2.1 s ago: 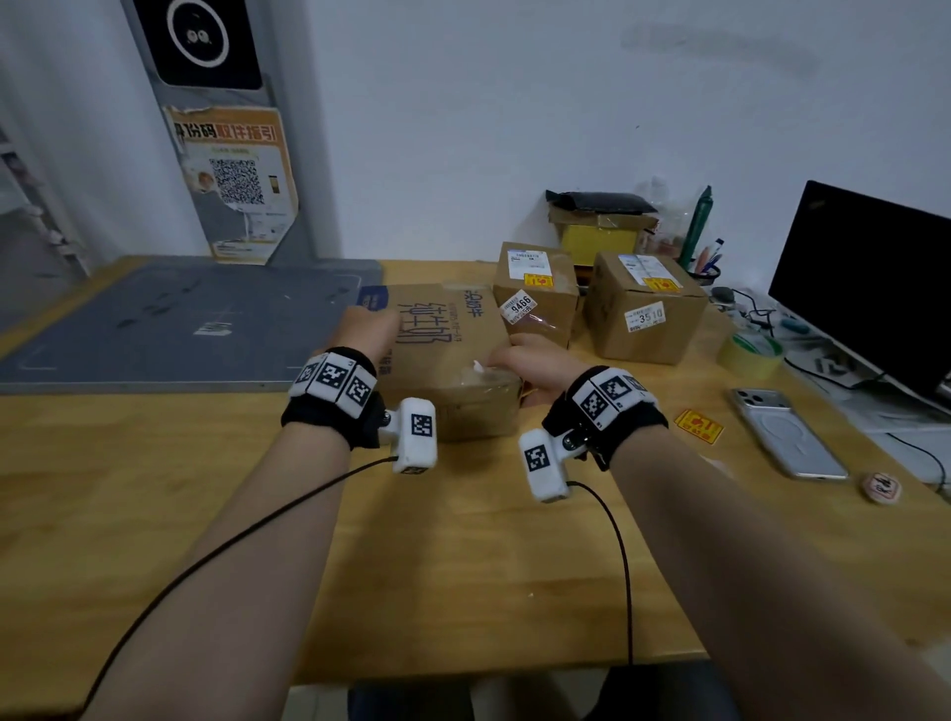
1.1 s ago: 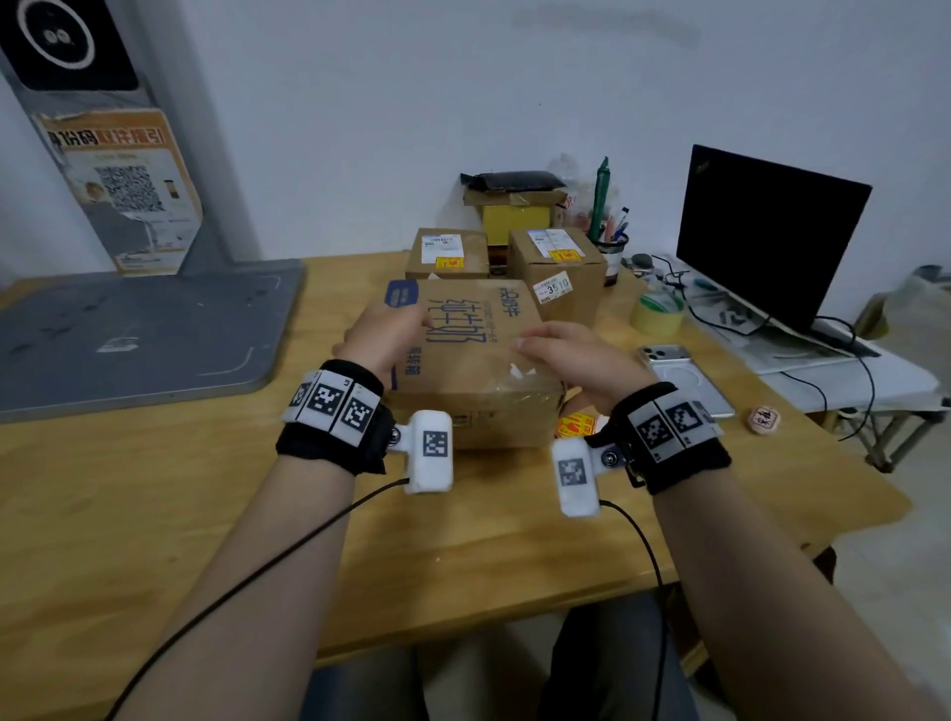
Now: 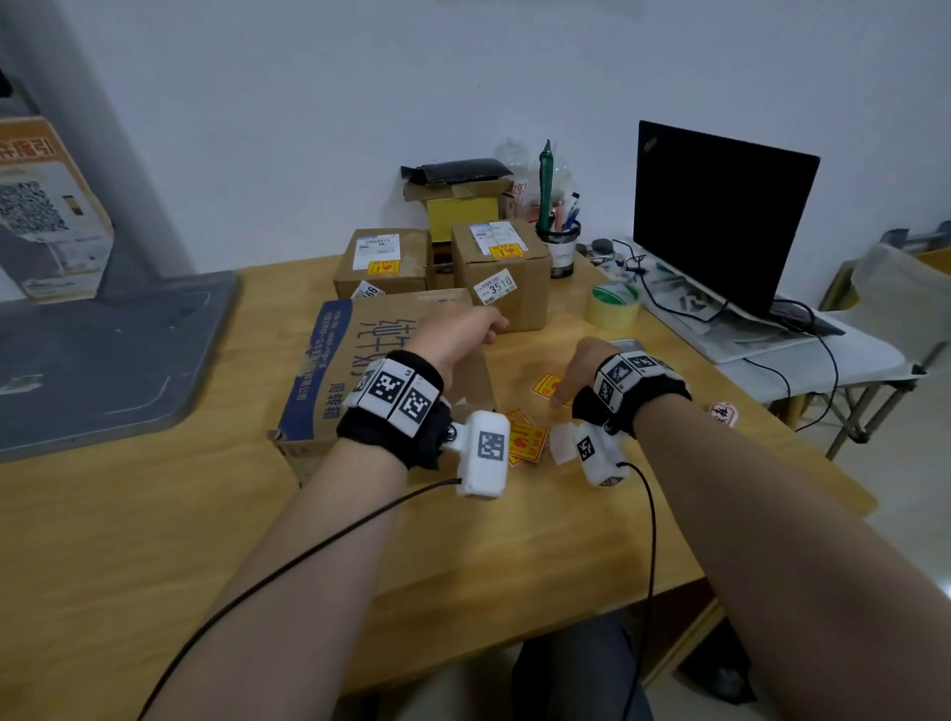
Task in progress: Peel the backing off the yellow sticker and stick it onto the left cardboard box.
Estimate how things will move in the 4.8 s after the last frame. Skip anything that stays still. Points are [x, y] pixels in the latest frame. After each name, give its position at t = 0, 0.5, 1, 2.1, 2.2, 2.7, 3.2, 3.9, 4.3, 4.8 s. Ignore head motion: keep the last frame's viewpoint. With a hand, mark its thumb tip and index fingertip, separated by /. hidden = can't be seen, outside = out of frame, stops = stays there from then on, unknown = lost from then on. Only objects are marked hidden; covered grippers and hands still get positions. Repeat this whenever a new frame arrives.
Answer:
yellow fragile sticker: [547, 387] [555, 381] [510, 292] [400, 250] [398, 246] [405, 232] [403, 236] [403, 237] [405, 236] [416, 239]
left hand: [508, 319]/[508, 326] [517, 323]/[507, 328] [491, 299]/[496, 315] [384, 248]/[377, 240] [383, 251]/[385, 241] [390, 234]/[404, 225] [390, 225]/[408, 229] [393, 228]/[408, 233] [393, 228]/[410, 232] [399, 231]/[416, 231]
right hand: [551, 408]/[577, 391] [551, 405]/[571, 386] [510, 287]/[520, 294] [417, 244]/[420, 261] [416, 240]/[417, 256] [415, 232]/[412, 241] [408, 243]/[407, 245] [409, 246]/[406, 242] [410, 244]/[408, 245] [421, 244]/[422, 252]

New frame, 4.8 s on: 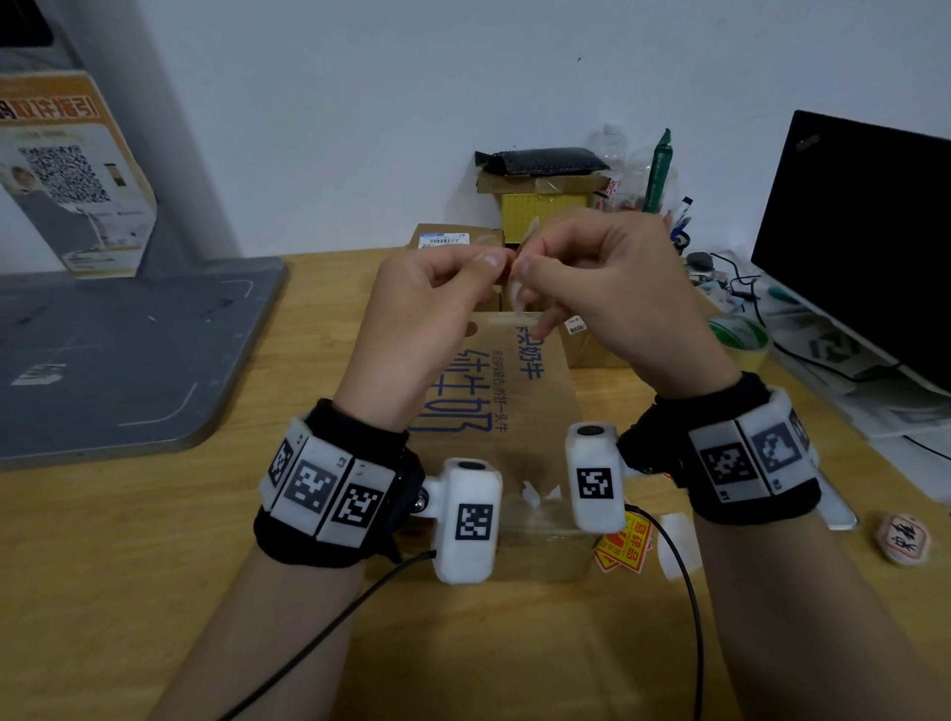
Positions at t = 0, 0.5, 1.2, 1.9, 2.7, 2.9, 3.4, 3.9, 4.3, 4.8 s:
yellow fragile sticker: [517, 263] [520, 258] [501, 259] [508, 315] [530, 395] [537, 377] [534, 377] [476, 381] [471, 426] [471, 463]
white sticker backing paper: hidden hidden [526, 259] [621, 351] hidden hidden hidden hidden hidden hidden
left hand: [496, 250]/[520, 252] [504, 253]/[526, 253] [465, 252]/[488, 262] [459, 301]/[474, 318] [452, 395]/[496, 378] [452, 384]/[491, 367] [480, 347]/[494, 352] [435, 372]/[442, 375] [437, 411]/[434, 421] [447, 448]/[435, 463]
right hand: [524, 271]/[526, 284] [524, 262]/[522, 271] [552, 257]/[545, 275] [643, 321]/[637, 343] [551, 401]/[555, 367] [550, 396]/[575, 418] [548, 372]/[574, 417] [525, 398]/[527, 402] [505, 428]/[511, 443] [500, 454]/[512, 472]

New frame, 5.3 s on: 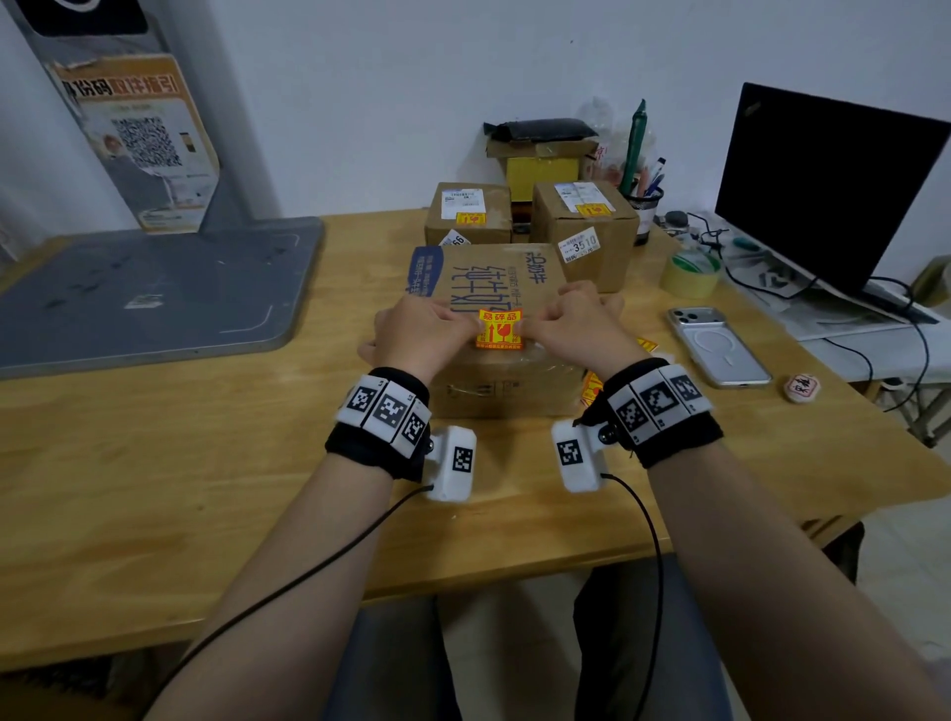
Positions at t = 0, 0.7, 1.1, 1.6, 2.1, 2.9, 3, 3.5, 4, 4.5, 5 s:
yellow fragile sticker: [499, 329] [497, 334] [494, 333] [486, 334] [486, 336] [486, 337] [485, 338] [476, 342] [474, 336] [484, 342] [482, 341]
left hand: [484, 315]/[471, 331] [482, 324]/[472, 332] [479, 322]/[470, 327] [470, 324]/[462, 330] [464, 327]/[456, 334] [451, 298]/[458, 333] [432, 284]/[455, 330] [420, 284]/[446, 332] [424, 290]/[445, 333] [429, 287]/[442, 328] [443, 312]/[443, 326]
right hand: [512, 323]/[524, 336] [510, 329]/[527, 349] [508, 327]/[525, 344] [501, 321]/[519, 328] [497, 325]/[520, 335] [496, 293]/[482, 349] [496, 292]/[480, 348] [476, 306]/[477, 341] [480, 311]/[487, 337] [487, 304]/[491, 346] [501, 312]/[509, 339]

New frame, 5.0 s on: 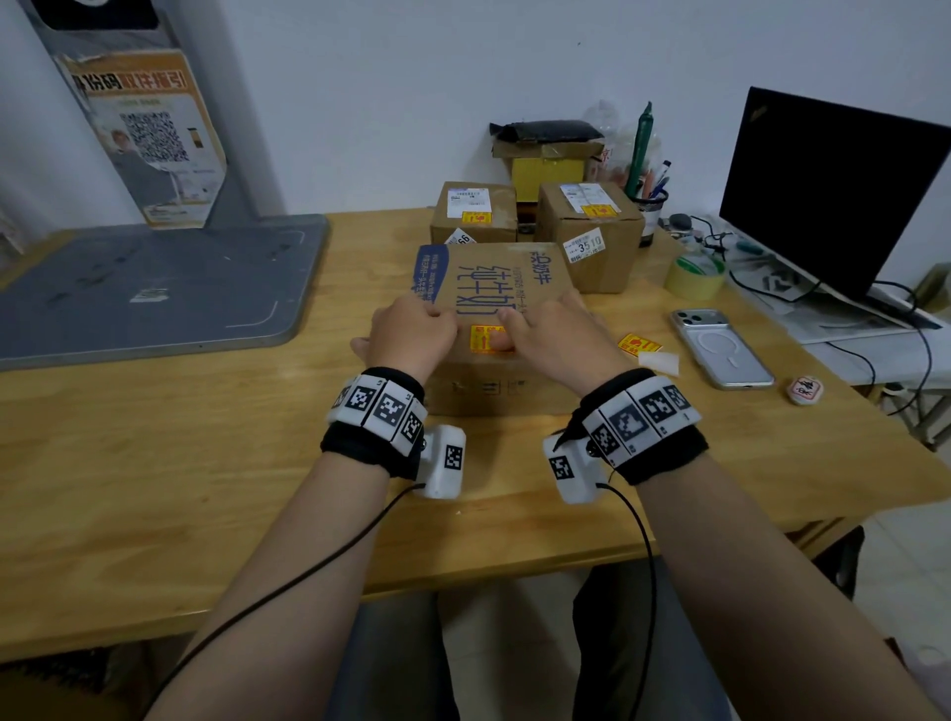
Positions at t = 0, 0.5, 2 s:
cardboard milk box with blue print: [495, 324] [495, 324] [469, 305]
yellow fragile sticker: [487, 339] [490, 338] [467, 316]
left hand: [449, 310]/[449, 323] [457, 309]/[456, 328] [445, 319]/[420, 299]
right hand: [508, 309]/[514, 337] [513, 309]/[526, 333] [506, 320]/[526, 303]

